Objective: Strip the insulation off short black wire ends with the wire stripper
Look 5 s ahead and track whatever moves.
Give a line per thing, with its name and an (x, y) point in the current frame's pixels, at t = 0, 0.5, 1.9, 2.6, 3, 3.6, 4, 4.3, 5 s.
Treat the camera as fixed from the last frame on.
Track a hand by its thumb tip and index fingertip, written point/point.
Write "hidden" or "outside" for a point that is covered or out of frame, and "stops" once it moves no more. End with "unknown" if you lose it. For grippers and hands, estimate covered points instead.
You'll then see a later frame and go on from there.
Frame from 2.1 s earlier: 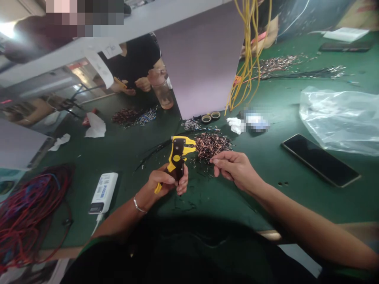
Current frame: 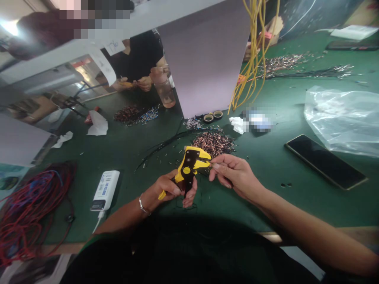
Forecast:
yellow and black wire stripper: (187, 171) (186, 170) (183, 169) (182, 172) (190, 167) (188, 152) (209, 151) (219, 151) (228, 162)
short black wire: (210, 164) (210, 164) (207, 164) (209, 162) hidden hidden hidden hidden (183, 141)
left hand: (178, 194)/(195, 190) (182, 192)/(194, 189) (178, 194)/(191, 187) (179, 168)/(191, 181) (190, 174)/(195, 170) (193, 154)/(195, 158) (199, 150)/(206, 146) (197, 150)/(203, 148) (175, 145)/(181, 143)
right hand: (213, 165)/(212, 166) (212, 164)/(212, 166) (211, 165)/(209, 167) (208, 163)/(208, 163) (199, 165)/(198, 167) (204, 166)/(200, 156) (197, 163)/(197, 151) (210, 170)/(209, 162) (231, 186)/(210, 168)

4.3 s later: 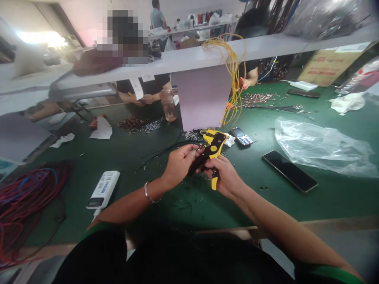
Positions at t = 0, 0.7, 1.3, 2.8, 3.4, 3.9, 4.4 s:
yellow and black wire stripper: (213, 151) (219, 160) (212, 165) (214, 167) stops
short black wire: hidden (186, 144) (186, 150) (185, 155) (185, 155) (186, 156) (184, 152)
left hand: (197, 152)/(200, 151) (180, 146)/(184, 146) (177, 151)/(183, 153) (180, 156)/(180, 162) (181, 157)/(180, 163) (181, 158)/(182, 163) (180, 155)/(183, 154)
right hand: (206, 166)/(205, 159) (221, 179)/(206, 165) (215, 183)/(200, 169) (211, 179)/(203, 170) (205, 178)/(204, 174) (205, 176)/(206, 175) (204, 175)/(207, 175)

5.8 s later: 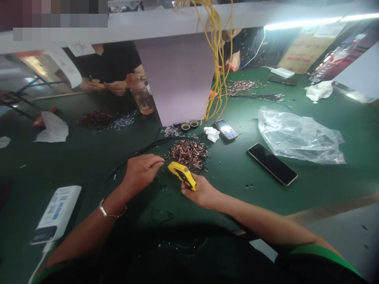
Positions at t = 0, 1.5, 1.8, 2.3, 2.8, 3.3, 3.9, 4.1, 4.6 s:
yellow and black wire stripper: (187, 179) (195, 175) (198, 177) (199, 177) (197, 177) (200, 178) (198, 175) (199, 173) (198, 171)
short black wire: (165, 161) (172, 170) (169, 165) (170, 166) (176, 172) (171, 163) (170, 162) (174, 167) (175, 170)
left hand: (162, 160)/(165, 164) (171, 172)/(172, 179) (168, 167)/(168, 174) (168, 167)/(169, 173) (174, 174)/(175, 181) (166, 163)/(166, 169) (166, 163)/(168, 167) (169, 168)/(170, 174) (170, 171)/(171, 177)
right hand: (183, 192)/(185, 188) (187, 190)/(191, 184) (189, 189)/(192, 184) (189, 190)/(192, 184) (188, 188)/(192, 184) (189, 192)/(192, 187) (190, 194)/(193, 187) (190, 187)/(193, 182) (193, 184)/(195, 179)

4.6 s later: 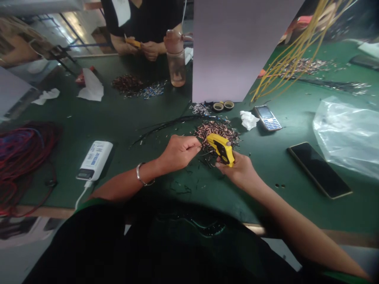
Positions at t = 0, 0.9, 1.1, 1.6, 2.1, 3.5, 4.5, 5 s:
yellow and black wire stripper: (224, 154) (246, 147) (237, 153) (228, 159) (230, 160) (228, 162) (224, 159) (236, 150)
short black wire: (202, 146) (199, 141) (198, 139) (203, 141) (204, 142) (203, 142) (201, 144) (195, 137)
left hand: (197, 146)/(196, 153) (194, 142)/(194, 148) (194, 140)/(196, 147) (197, 142)/(200, 145) (197, 142)/(201, 145) (198, 141)/(202, 145) (198, 143)/(199, 150) (193, 139)/(194, 144)
right hand: (216, 165)/(219, 162) (227, 158)/(230, 154) (222, 166)/(222, 161) (218, 175)/(213, 168) (218, 176)/(214, 170) (212, 177)/(215, 173) (211, 170)/(216, 168) (223, 162)/(228, 158)

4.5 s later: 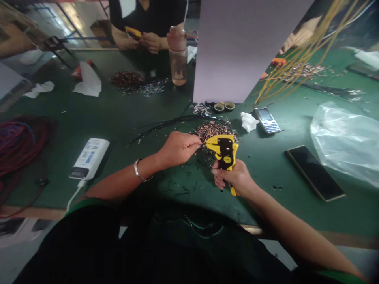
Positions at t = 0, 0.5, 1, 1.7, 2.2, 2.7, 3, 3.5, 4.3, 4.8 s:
yellow and black wire stripper: (227, 160) (240, 151) (236, 154) (204, 176) (209, 181) (209, 181) (209, 181) (204, 179) (229, 156) (233, 151)
short black wire: (203, 144) (198, 137) (198, 138) (202, 138) (210, 152) (216, 158) (208, 152) (199, 137) (194, 132) (199, 136)
left hand: (200, 143)/(200, 150) (195, 138)/(196, 144) (195, 138)/(195, 143) (195, 140)/(193, 148) (200, 152)/(203, 156) (205, 162)/(202, 169) (202, 152)/(201, 160) (195, 137)/(194, 143) (190, 131)/(192, 135) (194, 137)/(196, 140)
right hand: (213, 171)/(218, 169) (225, 163)/(230, 159) (222, 165)/(222, 157) (210, 181)/(208, 174) (223, 161)/(216, 152) (224, 161)/(216, 162) (241, 148)/(232, 146) (206, 180)/(208, 171) (233, 168)/(221, 156) (235, 172)/(222, 152)

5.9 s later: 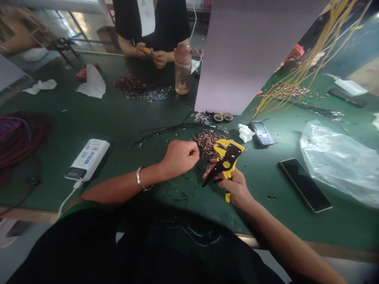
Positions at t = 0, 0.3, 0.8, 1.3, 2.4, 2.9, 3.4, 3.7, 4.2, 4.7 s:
yellow and black wire stripper: (226, 165) (222, 165) (219, 166) (216, 167) (216, 169) (213, 166) (219, 163) (234, 161) (232, 168) (224, 177)
short black wire: (200, 156) (205, 160) (210, 164) (209, 165) (207, 167) (205, 166) (210, 163) (206, 157) (198, 150) (200, 157)
left hand: (194, 152)/(194, 159) (200, 158)/(199, 166) (206, 164)/(207, 172) (205, 166)/(204, 176) (205, 168)/(203, 177) (205, 167)/(204, 176) (207, 164)/(205, 170) (203, 155)/(205, 158) (197, 150)/(197, 146) (199, 157)/(199, 154)
right hand: (219, 185)/(211, 164) (217, 183)/(210, 168) (216, 181)/(212, 171) (213, 183)/(212, 175) (212, 178)/(216, 178) (212, 178)/(214, 177) (212, 172)/(216, 174) (218, 170)/(221, 165) (222, 185)/(215, 174) (218, 196)/(209, 183)

